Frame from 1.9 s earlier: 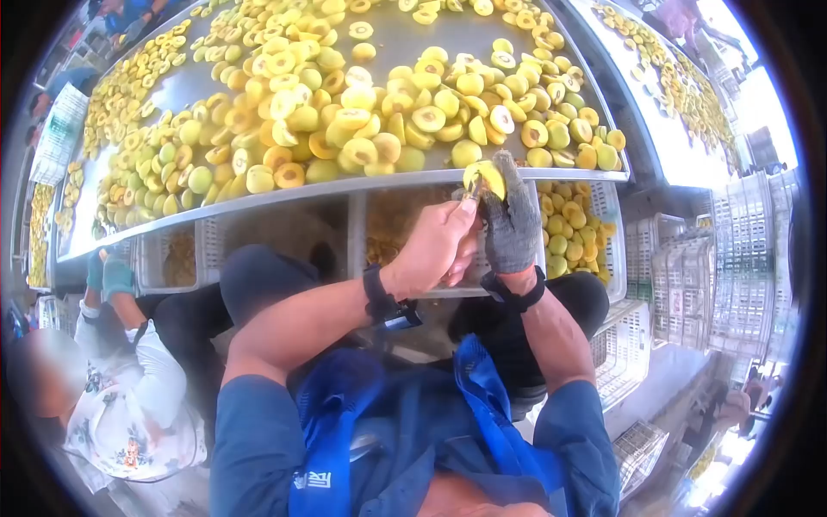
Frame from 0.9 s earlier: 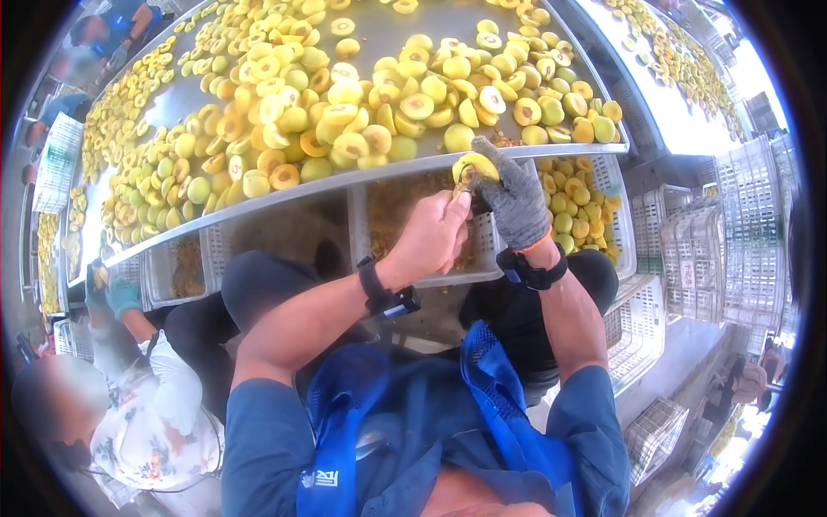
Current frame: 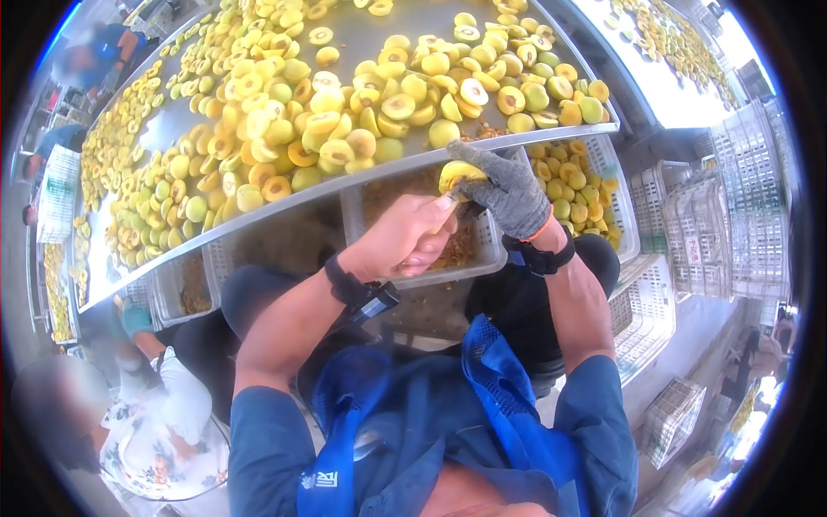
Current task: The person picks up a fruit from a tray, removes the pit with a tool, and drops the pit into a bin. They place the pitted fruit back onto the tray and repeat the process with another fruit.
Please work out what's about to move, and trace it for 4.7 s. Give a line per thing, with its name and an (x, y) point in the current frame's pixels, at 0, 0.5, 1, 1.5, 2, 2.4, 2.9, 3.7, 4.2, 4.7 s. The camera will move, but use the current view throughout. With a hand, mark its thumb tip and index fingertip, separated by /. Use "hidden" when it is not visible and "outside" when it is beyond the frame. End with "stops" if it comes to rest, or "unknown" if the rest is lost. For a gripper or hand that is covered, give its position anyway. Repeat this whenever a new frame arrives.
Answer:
wooden-handled pitting tool: (446, 206) (448, 217) (445, 222) (435, 231) (423, 218) (435, 218) (420, 205) (406, 182) (448, 196) (458, 202)
yellow peach half: (461, 176) (464, 177) (456, 184) (472, 187) (598, 179) hidden hidden hidden hidden hidden
yellow peach half: hidden hidden hidden hidden hidden hidden hidden (448, 171) (467, 168) (469, 177)
left hand: (449, 197)/(447, 236) (455, 199)/(453, 236) (441, 200)/(444, 235) (437, 213)/(439, 253) (428, 231)/(410, 223) (434, 232)/(419, 226) (421, 220)/(404, 216) (424, 182)/(428, 184) (456, 200)/(451, 221) (466, 208)/(460, 234)
right hand: (463, 188)/(453, 147) (473, 186)/(460, 148) (465, 207)/(450, 168) (477, 203)/(465, 165) (593, 177)/(591, 160) (553, 121)/(558, 114) (546, 115)/(545, 102) (448, 186)/(449, 148) (469, 175)/(481, 138) (473, 182)/(473, 144)

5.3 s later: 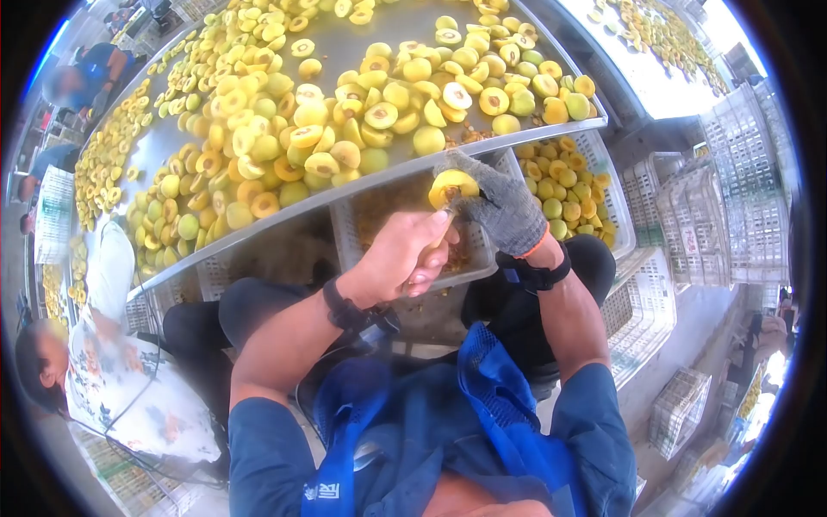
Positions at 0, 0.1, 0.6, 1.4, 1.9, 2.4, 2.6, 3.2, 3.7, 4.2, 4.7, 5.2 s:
wooden-handled pitting tool: (442, 225) (443, 227) (443, 235) (415, 228) (415, 223) (411, 212) (420, 207) (424, 199) (435, 205) (431, 224) (435, 241) (439, 240)
yellow peach half: (494, 101) (494, 101) (494, 101) (494, 101) (481, 125) (462, 162) (447, 174) (441, 177) (445, 184) (447, 193) stops
left hand: (444, 214)/(453, 244) (446, 217)/(452, 248) (442, 217)/(456, 255) (422, 243)/(398, 238) (416, 243)/(395, 236) (424, 222)/(413, 229) (427, 214)/(423, 231) (430, 203)/(425, 228) (441, 213)/(436, 240) (438, 215)/(442, 247) (444, 229)/(445, 265) (440, 219)/(443, 263)
right hand: (456, 199)/(452, 158) (459, 200)/(452, 159) (462, 205)/(456, 160) (551, 131)/(557, 113) (489, 98)/(494, 87) (467, 163)/(452, 137) (450, 178)/(449, 139) (447, 186)/(447, 142) (452, 194)/(443, 150) (455, 198)/(447, 167) (451, 212)/(440, 171) (455, 210)/(450, 168)

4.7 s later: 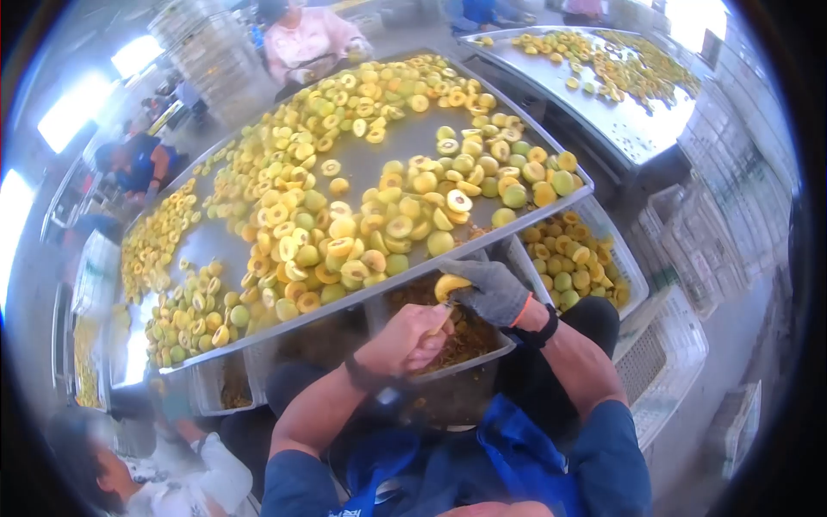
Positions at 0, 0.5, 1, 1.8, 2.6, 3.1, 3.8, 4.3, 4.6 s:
wooden-handled pitting tool: (439, 318) (441, 317) (436, 317) (443, 334) (415, 308) (417, 298) (410, 289) (423, 286) (425, 284)
yellow peach half: (451, 286) (452, 283) (448, 279) (447, 303) hidden hidden hidden hidden hidden
left hand: (445, 308)/(449, 335) (440, 301)/(447, 334) (440, 305)/(446, 329) (435, 323)/(445, 348) (424, 316)/(408, 316) (422, 309)/(407, 310) (414, 294)/(418, 295) (426, 292)/(429, 302) (428, 291)/(429, 303)
right hand: (453, 296)/(441, 266) (453, 294)/(445, 262) (451, 290)/(443, 258) (452, 308)/(434, 287) (564, 232)/(567, 217) (447, 204)/(467, 206) (427, 262)/(425, 237) (436, 273)/(434, 243) (438, 274)/(432, 244)

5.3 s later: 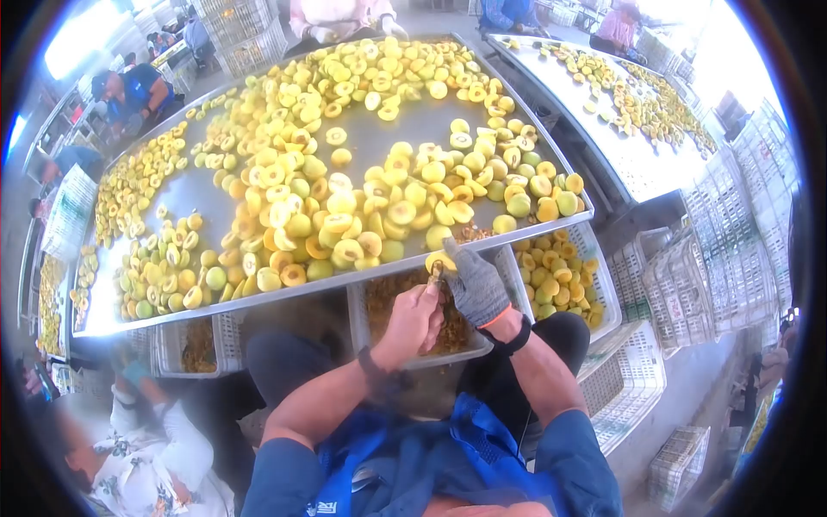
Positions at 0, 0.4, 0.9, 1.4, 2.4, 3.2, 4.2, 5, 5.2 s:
wooden-handled pitting tool: (432, 283) (440, 291) (437, 283) (437, 304) (430, 301) (421, 296) (415, 292) (426, 281) (428, 279)
yellow peach half: (441, 262) (449, 272) (445, 262) (448, 273) (458, 269) (451, 267) hidden hidden hidden
yellow-green peach half: (504, 225) (504, 225) (504, 225) (504, 225) (504, 225) (504, 225) (486, 210) (438, 261) (438, 259)
left hand: (434, 285)/(438, 306) (444, 293)/(442, 316) (439, 281)/(439, 306) (440, 291)/(439, 320) (439, 306)/(427, 309) (419, 309)/(404, 312) (420, 301)/(403, 303) (427, 283)/(428, 307) (429, 280)/(433, 308)
right hand: (448, 276)/(446, 242) (457, 280)/(450, 249) (448, 271)/(445, 240) (454, 281)/(445, 254) (466, 273)/(460, 248) (460, 268)/(458, 249) (487, 214)/(485, 198) (442, 271)/(441, 234) (443, 271)/(442, 230)

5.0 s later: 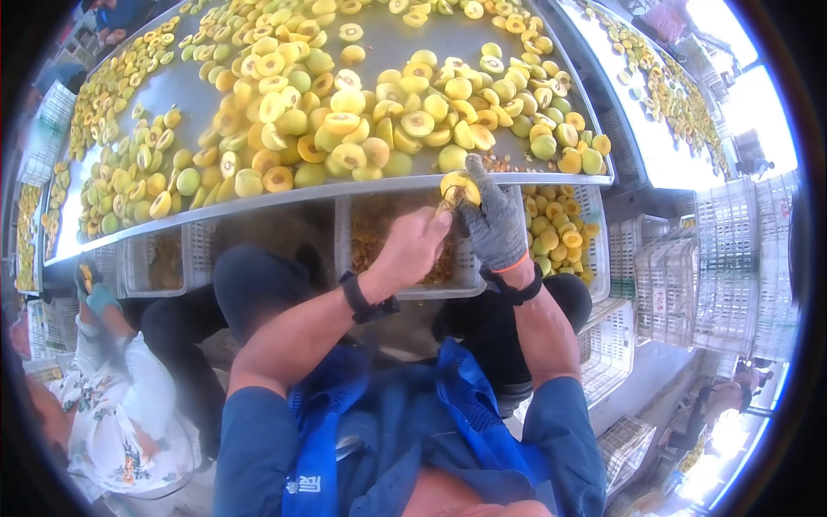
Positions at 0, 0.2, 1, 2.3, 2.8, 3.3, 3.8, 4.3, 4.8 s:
wooden-handled pitting tool: (445, 208) (449, 207) (449, 209) (456, 243) (431, 233) (422, 215) (428, 231) (415, 225) (378, 186)
yellow-green peach half: (460, 187) (462, 185) (466, 189) (471, 205) (510, 180) hidden hidden hidden hidden
left hand: (447, 212)/(441, 240) (451, 208)/(449, 242) (456, 215)/(442, 234) (454, 223)/(461, 262) (435, 243)/(414, 247) (435, 221)/(406, 231) (422, 244)/(405, 241) (407, 242)/(391, 238) (401, 193)/(403, 198)
right hand: (465, 201)/(473, 157) (467, 200)/(477, 153) (470, 204)/(484, 156) (471, 216)/(467, 181) (506, 190)/(511, 157) (586, 224)/(590, 203) (454, 226)/(438, 206) (457, 140)/(468, 126) (429, 212)/(416, 191)

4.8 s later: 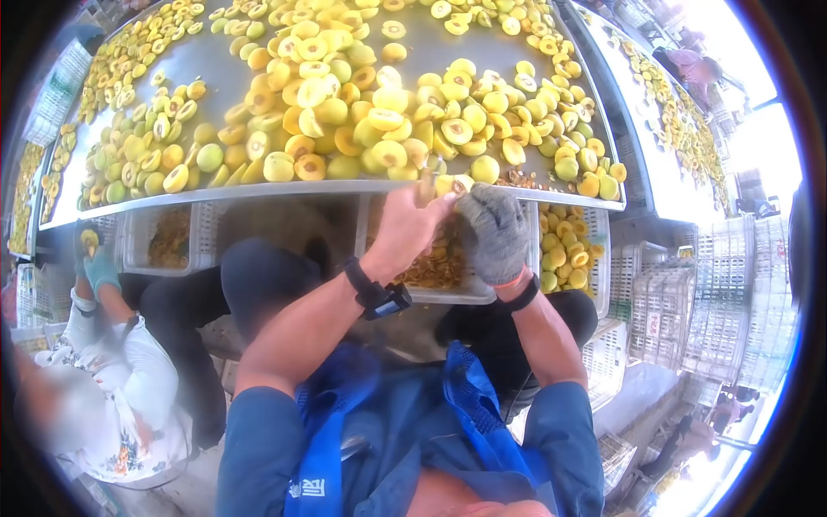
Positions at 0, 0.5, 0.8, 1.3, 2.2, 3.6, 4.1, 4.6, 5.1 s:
wooden-handled pitting tool: (426, 189) (441, 199) (477, 219) (481, 217) (481, 222) (484, 256) (457, 244) (477, 238) (470, 240)
yellow peach half: (454, 186) (475, 204) (492, 200) (492, 201) (496, 204) (506, 222) (572, 215) hidden hidden
yellow peach half: hidden (514, 151) (514, 151) (514, 151) (514, 151) (514, 151) (514, 151) (513, 151) (595, 208)
left hand: (450, 198)/(449, 203) (462, 208)/(455, 192) (475, 228)/(468, 240) (480, 223)/(475, 243) (481, 228)/(470, 246) (482, 238)/(489, 271) (458, 253)/(437, 249) (478, 249)/(460, 246) (473, 252)/(457, 246)
right hand: (471, 220)/(465, 198) (473, 221)/(481, 185) (494, 211)/(507, 179) (491, 213)/(509, 179) (497, 216)/(507, 179) (504, 236)/(500, 201) (576, 213)/(585, 193) (519, 159)/(528, 151) (596, 195)/(605, 188)

